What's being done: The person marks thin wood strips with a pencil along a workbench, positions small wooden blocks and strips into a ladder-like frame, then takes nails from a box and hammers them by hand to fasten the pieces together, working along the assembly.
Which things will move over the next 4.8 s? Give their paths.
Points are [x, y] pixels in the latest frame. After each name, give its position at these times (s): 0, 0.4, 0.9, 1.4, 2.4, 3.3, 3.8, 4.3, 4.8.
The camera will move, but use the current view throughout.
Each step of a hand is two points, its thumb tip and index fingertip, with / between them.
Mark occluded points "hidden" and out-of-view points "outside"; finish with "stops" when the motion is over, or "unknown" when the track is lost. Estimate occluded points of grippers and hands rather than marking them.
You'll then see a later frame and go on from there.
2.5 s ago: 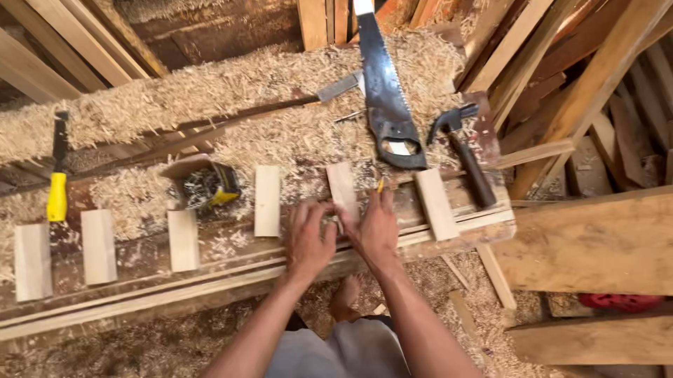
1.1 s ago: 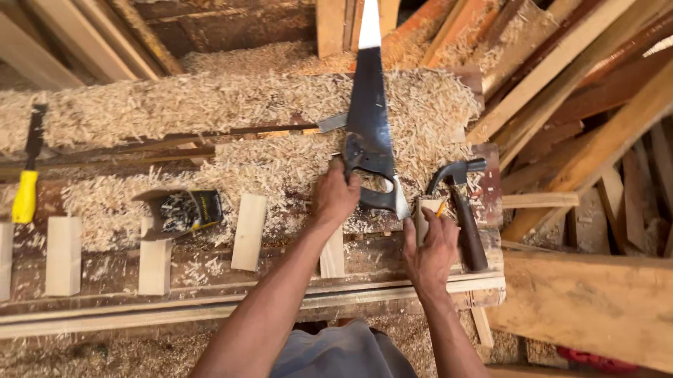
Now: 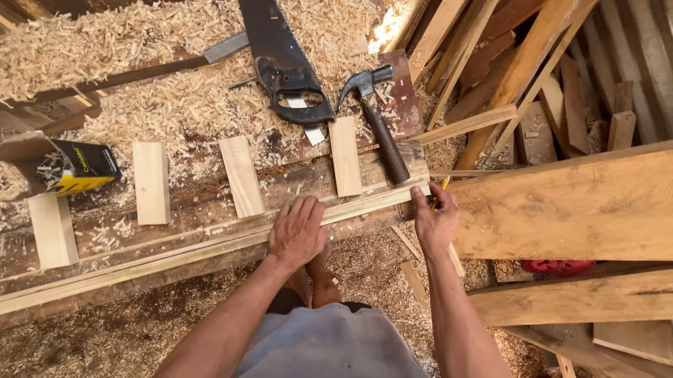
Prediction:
yellow pencil: [446, 183] [446, 181] [448, 179] [443, 180] [305, 206] [246, 221] [219, 224] [219, 228] [139, 252]
long thin wood strip: [226, 238] [200, 247] [174, 256] [189, 254] [171, 258] [119, 268] [118, 267] [20, 293] [17, 295]
long thin wood strip: [226, 247] [206, 251] [185, 257] [196, 255] [186, 260] [140, 267] [140, 266] [56, 288] [55, 290]
left hand: [327, 227]/[319, 212] [329, 223]/[320, 204] [287, 236]/[272, 218] [285, 231]/[274, 214] [290, 235]/[276, 220] [209, 255]/[192, 239] [207, 253]/[194, 241] [132, 278]/[113, 252] [125, 275]/[111, 260]
right hand: [417, 192]/[429, 186] [419, 188]/[431, 183] [421, 185]/[433, 180] [417, 189]/[430, 186] [295, 204]/[291, 206] [242, 222]/[243, 228] [207, 223]/[204, 223] [207, 221]/[213, 219] [130, 249]/[136, 258]

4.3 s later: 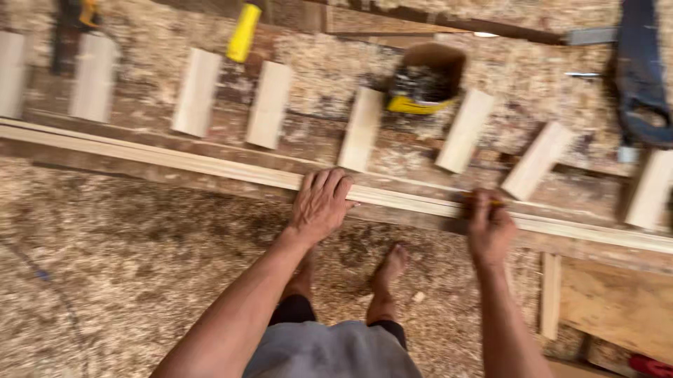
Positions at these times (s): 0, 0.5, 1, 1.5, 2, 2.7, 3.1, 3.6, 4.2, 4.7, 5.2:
yellow pencil: [486, 201] [402, 189] [399, 185] [322, 172] [325, 177] [224, 151] [244, 155] [157, 142] [162, 141] [81, 129] [84, 131]
small wooden block: [8, 73] [8, 73] [8, 73] [8, 73] [8, 73] [8, 73] [8, 73] [8, 73] [8, 73] outside outside
long thin wood strip: [289, 177] [284, 178] [242, 169] [224, 168] [233, 170] [143, 150] [148, 151] [57, 134] [55, 136] [40, 131] [57, 137]
long thin wood strip: [289, 185] [283, 185] [242, 177] [224, 175] [232, 178] [144, 157] [148, 159] [56, 144] [55, 143] [40, 140] [56, 144]
left hand: [364, 208]/[355, 176] [352, 201]/[347, 182] [315, 194]/[304, 165] [293, 189]/[285, 169] [303, 195]/[295, 171] [216, 174]/[206, 153] [222, 174]/[218, 149] [132, 158]/[124, 132] [132, 162]/[122, 134] [38, 141]/[34, 115] [55, 147]/[60, 122]
right hand: [482, 189]/[476, 189] [400, 183]/[390, 192] [397, 183]/[389, 181] [322, 169]/[314, 177] [322, 169]/[319, 171] [220, 147]/[219, 153] [238, 149]/[238, 155] [152, 139]/[154, 146] [154, 138]/[156, 144] [71, 126]/[78, 136] [73, 124]/[83, 136]

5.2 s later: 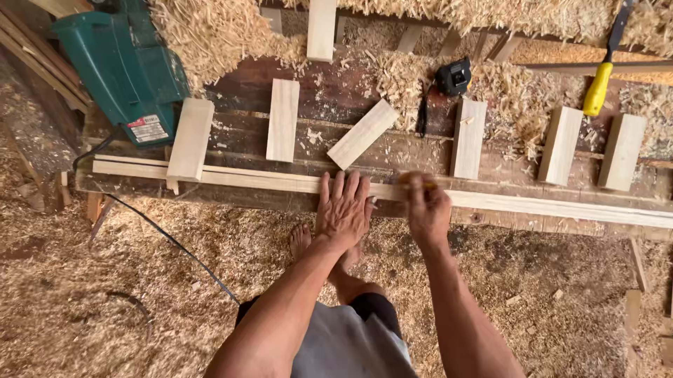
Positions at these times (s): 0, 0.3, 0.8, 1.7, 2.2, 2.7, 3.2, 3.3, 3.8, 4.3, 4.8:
yellow pencil: [417, 183] [405, 178] [329, 170] [352, 173] [266, 161] [218, 158] [235, 157] [267, 170] [539, 245] outside outside
small wooden block: [190, 140] [190, 140] [190, 140] [226, 113] [234, 93] [234, 93] [234, 93] [234, 93] [234, 93] hidden hidden
long thin wood strip: [384, 189] [378, 188] [376, 188] [322, 177] [312, 177] [324, 180] [346, 183] [352, 181] outside stops
long thin wood strip: [384, 196] [378, 195] [376, 195] [318, 188] [313, 188] [326, 188] [347, 191] [352, 189] outside stops
left hand: [371, 198]/[363, 172] [365, 193]/[354, 168] [302, 187]/[290, 165] [241, 148]/[227, 116] [207, 171]/[198, 147] [189, 175]/[178, 155] [185, 174]/[175, 155] [184, 176]/[175, 156] [429, 214]/[441, 185] [658, 277]/outside outside
right hand: [414, 178]/[404, 186] [401, 174]/[390, 176] [326, 168]/[319, 174] [348, 168]/[340, 171] [261, 161]/[259, 162] [211, 155]/[214, 166] [223, 156]/[219, 154] [258, 170]/[254, 166] [542, 244]/[531, 233] outside outside

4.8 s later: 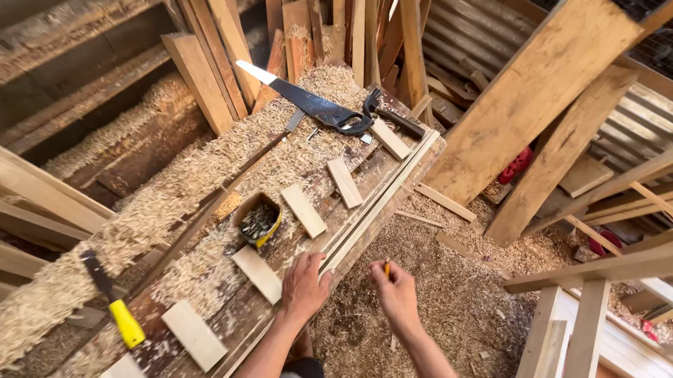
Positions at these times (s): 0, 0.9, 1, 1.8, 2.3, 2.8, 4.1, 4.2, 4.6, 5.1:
yellow pencil: [387, 270] [397, 155] [399, 149] [397, 154] [394, 158] [395, 155] hidden hidden [354, 202] [264, 279]
long thin wood strip: [347, 229] [347, 229] [347, 229] [328, 251] [317, 262] [301, 275] outside outside [210, 358] outside
long thin wood strip: [354, 236] [354, 236] [354, 236] [327, 261] [314, 274] [298, 288] outside outside [209, 367] outside
left hand: [328, 275]/[321, 259] [360, 233]/[343, 208] [360, 231]/[339, 217] [350, 236]/[337, 223] [351, 231]/[341, 215] [356, 231]/[342, 215] [302, 290]/[291, 276] [304, 295]/[293, 283] [332, 265]/[308, 255] [256, 346]/[227, 346]
right hand: [377, 269]/[369, 273] [391, 159]/[390, 161] [391, 154]/[392, 156] [399, 164]/[397, 161] [402, 163]/[392, 156] [399, 161]/[395, 153] unknown

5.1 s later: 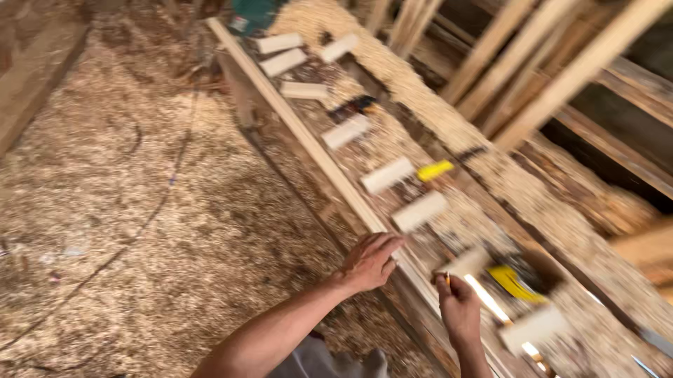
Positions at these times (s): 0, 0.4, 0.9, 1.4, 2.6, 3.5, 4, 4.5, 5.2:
yellow pencil: [447, 279] [358, 179] [329, 125] [335, 106] [346, 194] [399, 235] hidden hidden [369, 213]
small wooden block: [387, 175] [387, 175] [387, 175] [387, 175] [387, 175] [387, 175] [388, 180] [389, 188] [364, 181]
long thin wood strip: [352, 194] [352, 194] [352, 194] [352, 194] [334, 230] [347, 250] [343, 259] [347, 264] [381, 227]
left hand: [396, 262]/[402, 239] [317, 179]/[321, 164] [284, 129]/[287, 116] [296, 109]/[305, 100] [314, 163]/[321, 161] [344, 198]/[349, 197] [339, 208]/[347, 208] [345, 216]/[351, 216] [361, 181]/[374, 187]
right hand: [440, 277]/[435, 274] [353, 180]/[348, 182] [320, 122]/[317, 126] [326, 99]/[323, 106] [344, 180]/[343, 182] [395, 224]/[393, 227] [376, 193]/[391, 213] [382, 202]/[388, 220] [354, 199]/[366, 199]

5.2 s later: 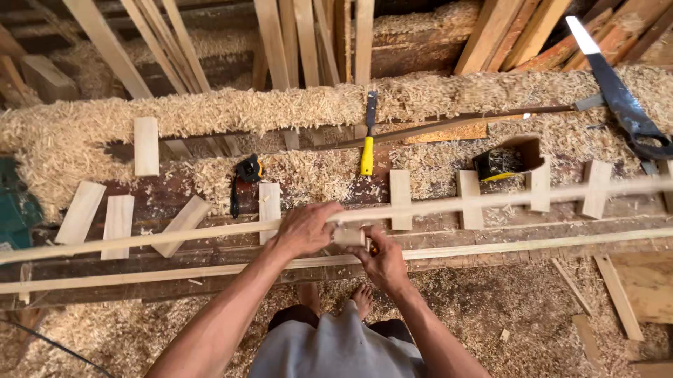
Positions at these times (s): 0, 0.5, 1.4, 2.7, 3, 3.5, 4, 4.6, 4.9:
yellow pencil: [368, 243] [373, 242] hidden hidden hidden [428, 238] stops
long thin wood strip: [352, 215] [359, 219] [360, 222] [375, 214] [374, 216] [398, 220] [508, 222] [578, 228] [612, 221]
left hand: [327, 226]/[339, 217] [347, 231]/[347, 212] [345, 229]/[354, 215] [344, 221]/[350, 209] [340, 222]/[344, 216] [379, 236]/[377, 210] [482, 239]/[485, 211] [639, 234]/[644, 216] outside
right hand: [350, 252]/[355, 238] [356, 233]/[361, 225] [360, 229]/[360, 223] [416, 224]/[410, 219] [421, 225]/[416, 224] [462, 216]/[473, 202] [556, 218]/[567, 202] outside outside

